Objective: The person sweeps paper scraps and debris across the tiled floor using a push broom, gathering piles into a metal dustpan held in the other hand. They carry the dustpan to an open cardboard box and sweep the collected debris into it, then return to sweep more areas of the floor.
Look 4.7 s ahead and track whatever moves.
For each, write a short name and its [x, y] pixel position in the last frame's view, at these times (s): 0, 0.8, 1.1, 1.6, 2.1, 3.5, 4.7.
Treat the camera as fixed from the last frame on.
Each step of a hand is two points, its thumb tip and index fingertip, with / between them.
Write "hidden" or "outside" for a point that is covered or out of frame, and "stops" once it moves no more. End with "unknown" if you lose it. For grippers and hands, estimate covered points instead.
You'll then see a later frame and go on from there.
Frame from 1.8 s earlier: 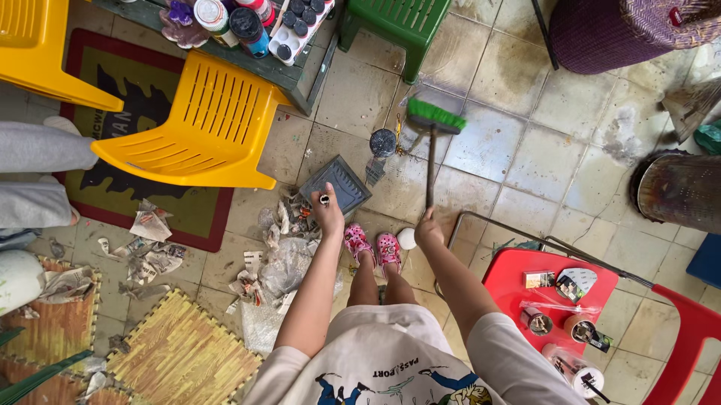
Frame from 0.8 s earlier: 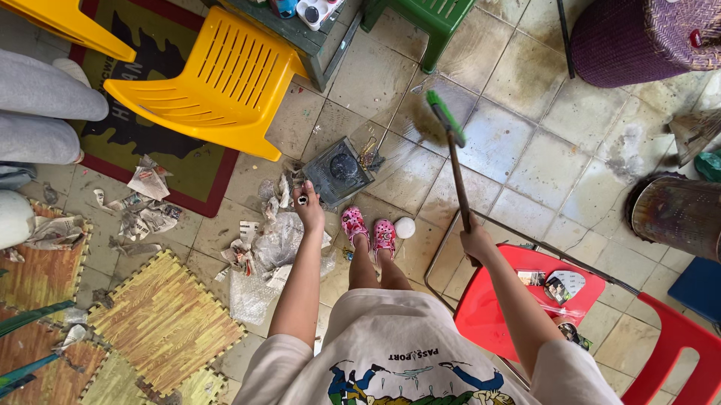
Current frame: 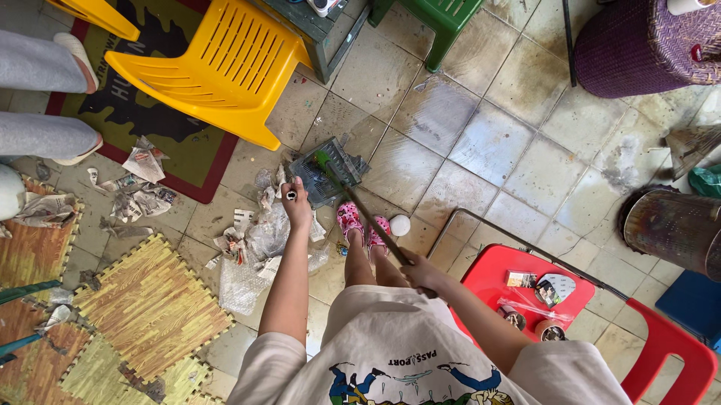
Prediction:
green-bristled broom: [344, 189] [446, 112] [353, 182] [370, 191] [427, 207] [137, 315] [264, 310]
long-handled metal dustpan: [323, 173] [319, 173] [311, 175] [297, 190] [265, 228] outside outside
dark round clump of debris: [331, 160] [318, 164] [303, 173] [280, 200] [229, 257] outside outside
heap of crumpled newspaper and plastic wrap: [259, 236] [259, 236] [259, 236] [259, 236] [259, 236] [259, 236] [300, 207]
left hand: [296, 165]/[298, 178] [306, 171]/[304, 184] [304, 172]/[302, 188] [270, 193]/[277, 200] [205, 288]/[218, 287] outside outside
right hand: [401, 270]/[399, 246] [426, 199]/[432, 182] [362, 269]/[374, 242] [431, 291]/[429, 263] [469, 282]/[474, 280] [227, 342]/[218, 322] [355, 364]/[351, 338]

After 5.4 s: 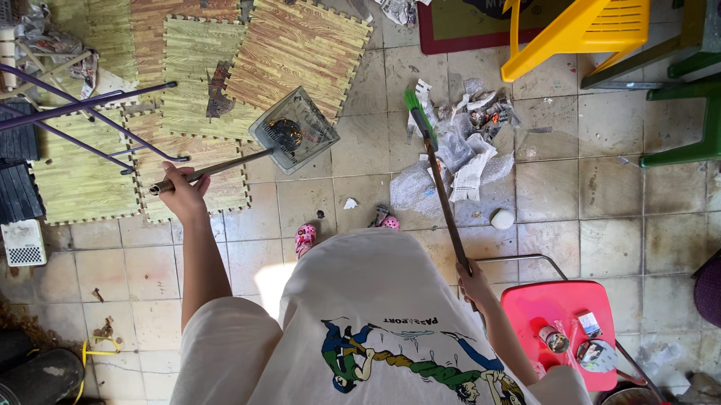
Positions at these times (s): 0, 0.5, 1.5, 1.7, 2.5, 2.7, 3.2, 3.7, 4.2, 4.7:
green-bristled broom: [431, 158] [339, 174] [389, 254] [403, 257] [330, 95] [281, 43] outside outside outside outside
long-handled metal dustpan: [291, 133] [242, 169] [247, 182] [270, 168] [202, 98] [188, 85] [196, 58] [219, 29] [222, 25] [195, 37]
dark round clump of debris: [284, 135] [236, 171] [240, 180] [264, 169] [194, 97] [181, 85] [191, 57] [214, 30] [216, 24] [190, 36]
dark crumpled wrapper: [381, 215] [381, 215] [390, 241] [403, 261] hidden hidden hidden hidden hidden hidden
left hand: [161, 162]/[191, 174] [108, 187]/[138, 199] [141, 173]/[161, 186] [143, 161]/[168, 176] [104, 101]/[126, 116] [90, 94]/[116, 110] [81, 101]/[112, 113] [103, 90]/[133, 102] [127, 69]/[150, 81] [113, 93]/[136, 103]
right hand: [455, 265]/[457, 261] [373, 254]/[382, 259] [391, 313]/[400, 341] [406, 322]/[408, 349] [346, 176]/[352, 196] [322, 123]/[335, 133] outside [320, 1]/outside [389, 46]/[397, 47] [317, 50]/[322, 46]

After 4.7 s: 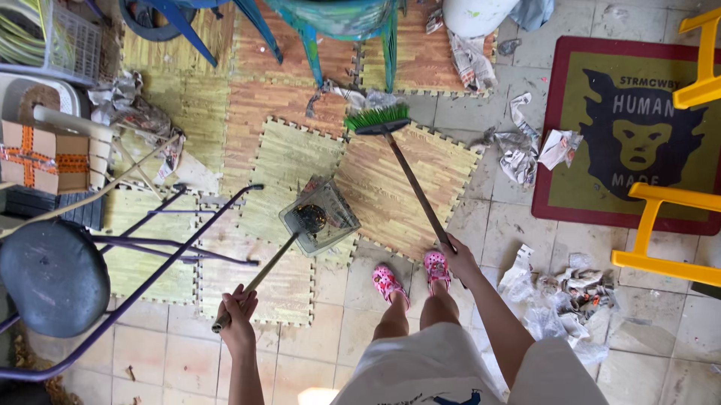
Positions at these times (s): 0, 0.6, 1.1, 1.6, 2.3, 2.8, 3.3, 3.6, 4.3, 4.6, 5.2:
green-bristled broom: [394, 147] [382, 151] [355, 128] [489, 171] [392, 143] [524, 202] [502, 78] [516, 116] [509, 70] [513, 80] [532, 188]
long-handled metal dustpan: [317, 219] [304, 230] [314, 229] [320, 223] [347, 208] [359, 206] [393, 188] [407, 174] [432, 156] [421, 176] [406, 198]
dark round clump of debris: [311, 218] [297, 231] [308, 229] [312, 221] [340, 207] [352, 204] [387, 186] [402, 171] [425, 153] [415, 174] [400, 195]
crumpled newspaper wad: [516, 156] [516, 156] [516, 156] [516, 156] [516, 156] [551, 175] [535, 182] [535, 182] [535, 182] [535, 182] [546, 189]
left hand: [226, 297]/[244, 298] [221, 302]/[239, 304] [219, 305]/[238, 307] [232, 284]/[248, 288] [246, 267]/[265, 271] [274, 248]/[287, 255] [299, 226]/[312, 235] [315, 212]/[327, 222] [343, 204]/[354, 213] [333, 223]/[344, 232] [332, 224]/[341, 234]
right hand: [441, 245]/[442, 233] [426, 235]/[427, 222] [403, 185]/[402, 167] [516, 255]/[526, 238] [440, 205]/[440, 188] [530, 286]/[542, 270] [509, 167]/[518, 151] [522, 196]/[532, 179] [525, 165]/[529, 147] [515, 153]/[521, 136] [532, 290]/[542, 276]

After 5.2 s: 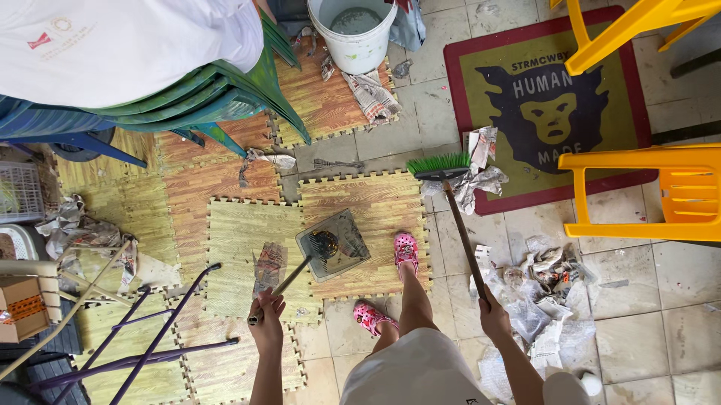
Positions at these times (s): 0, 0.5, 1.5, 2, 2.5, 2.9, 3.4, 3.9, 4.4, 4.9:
green-bristled broom: [449, 196] [456, 182] [390, 88] [462, 139] [500, 159] [500, 165] [502, 157] [506, 144] [458, 90] [393, 119]
long-handled metal dustpan: [330, 245] [364, 194] [456, 153] [404, 117] outside outside [505, 10] outside outside outside
dark round clump of debris: [323, 244] [359, 189] [453, 146] [404, 108] outside outside outside outside outside outside
left hand: [261, 295]/[276, 299] [317, 220]/[322, 223] [435, 154]/[434, 151] [357, 109]/[359, 117] outside outside outside outside outside outside
right hand: [477, 294]/[484, 276] [476, 291]/[482, 277] [428, 162]/[426, 152] [477, 227]/[486, 218] [492, 249]/[498, 245] [490, 250]/[496, 246] [489, 247]/[495, 243] [494, 236]/[499, 232] [465, 186]/[472, 174] [423, 192]/[420, 176]

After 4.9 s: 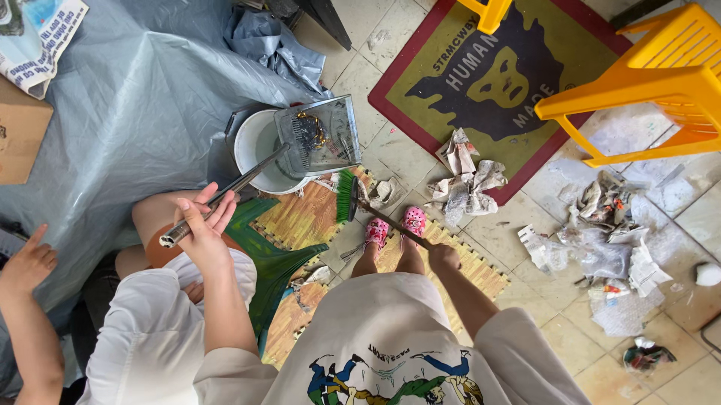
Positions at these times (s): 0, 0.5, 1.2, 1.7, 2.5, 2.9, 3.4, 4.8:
green-bristled broom: [367, 208] [429, 189] [446, 190] [591, 289] [509, 226] [614, 333] [621, 294] [639, 312]
long-handled metal dustpan: [314, 137] [332, 131] [361, 100] [404, 172] [454, 176] [527, 219] [590, 262] [632, 265]
dark round clump of debris: [306, 132] [324, 125] [355, 93] [400, 165] [450, 170] [525, 213] [590, 255] [632, 258]
heap of crumpled newspaper and plastic wrap: [603, 242] [603, 242] [603, 242] [613, 265] [634, 290] [676, 315] [693, 338] [709, 369]
crumpled newspaper wad: [467, 190] [467, 190] [477, 199] [545, 256] hidden hidden hidden hidden
folded newspaper scrap: [456, 151] [456, 151] [465, 158] [525, 209] [525, 209] hidden hidden hidden
left hand: [182, 201]/[203, 210] [127, 179]/[159, 187] [187, 134]/[205, 142] [247, 146]/[259, 161] [355, 158]/[354, 163] [449, 190]/[444, 194] [503, 209]/[492, 219] [581, 186]/[560, 199]
right hand: [434, 250]/[422, 234] [500, 271]/[498, 255] [507, 281]/[497, 254] [598, 401]/[609, 386] [535, 319]/[534, 295] outside outside/[614, 404] outside

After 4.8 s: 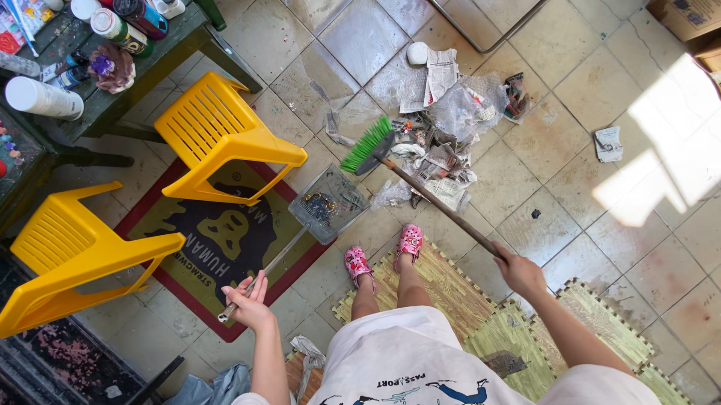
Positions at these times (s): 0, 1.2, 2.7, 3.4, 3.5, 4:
green-bristled broom: [395, 169] [440, 183] [455, 209] [598, 95] [586, 96] [493, 139]
long-handled metal dustpan: [327, 205] [340, 210] [355, 214] [365, 197] [370, 195] [424, 139]
dark round clump of debris: [319, 206] [333, 210] [348, 213] [360, 195] [365, 194] [418, 138]
heap of crumpled newspaper and plastic wrap: [442, 129] [457, 124] [457, 99] [460, 78] [460, 78] [451, 91]
dark crumpled wrapper: [515, 97] [515, 97] [515, 97] [515, 97] [515, 97] [452, 133]
left hand: [221, 288]/[240, 292] [239, 266]/[256, 268] [299, 236]/[308, 243] [317, 220]/[323, 221] [325, 213]/[332, 214] [375, 165]/[379, 164]
right hand: [492, 256]/[492, 239] [506, 301]/[510, 281] [486, 325]/[484, 312] [607, 165]/[607, 174] [590, 159]/[591, 158] [514, 218]/[516, 196]

